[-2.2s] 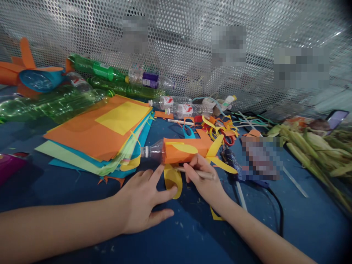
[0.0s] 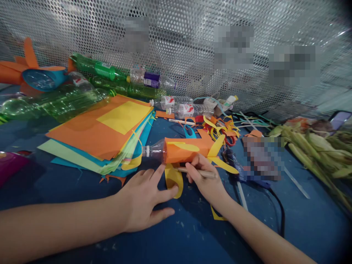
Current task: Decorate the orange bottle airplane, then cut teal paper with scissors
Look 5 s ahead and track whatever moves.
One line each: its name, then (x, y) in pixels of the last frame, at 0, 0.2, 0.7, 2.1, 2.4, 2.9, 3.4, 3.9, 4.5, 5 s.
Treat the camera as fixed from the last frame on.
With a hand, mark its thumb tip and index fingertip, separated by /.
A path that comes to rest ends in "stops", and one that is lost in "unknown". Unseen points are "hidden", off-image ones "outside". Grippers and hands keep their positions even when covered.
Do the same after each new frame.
right hand: (186, 164)/(193, 170) (186, 164)/(193, 170) (186, 164)/(193, 170) (181, 169)/(189, 174) (181, 169)/(188, 175) (182, 168)/(189, 173) stops

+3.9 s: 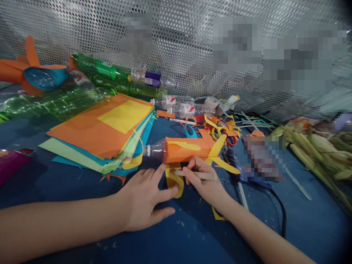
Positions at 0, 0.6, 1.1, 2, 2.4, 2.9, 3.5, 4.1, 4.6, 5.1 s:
right hand: (183, 168)/(190, 173) (184, 168)/(191, 173) (185, 167)/(192, 172) (185, 166)/(192, 171) (192, 164)/(198, 172) (187, 166)/(194, 171) stops

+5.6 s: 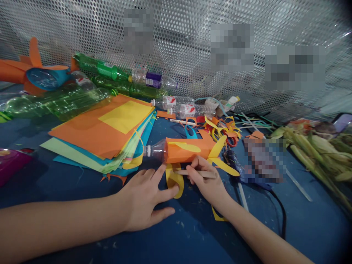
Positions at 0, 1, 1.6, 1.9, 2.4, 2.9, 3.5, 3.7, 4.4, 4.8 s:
left hand: (171, 209)/(178, 189) (171, 209)/(177, 189) (172, 214)/(179, 186) (189, 238)/(178, 187) (193, 242)/(181, 184) (193, 238)/(181, 185) (192, 234)/(181, 184) stops

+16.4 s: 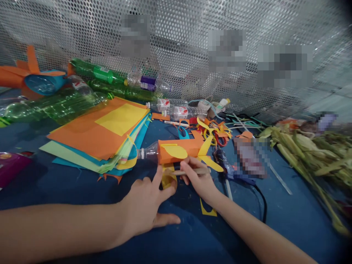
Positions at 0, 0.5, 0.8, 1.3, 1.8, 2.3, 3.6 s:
right hand: (181, 162)/(184, 170) (179, 166)/(186, 172) stops

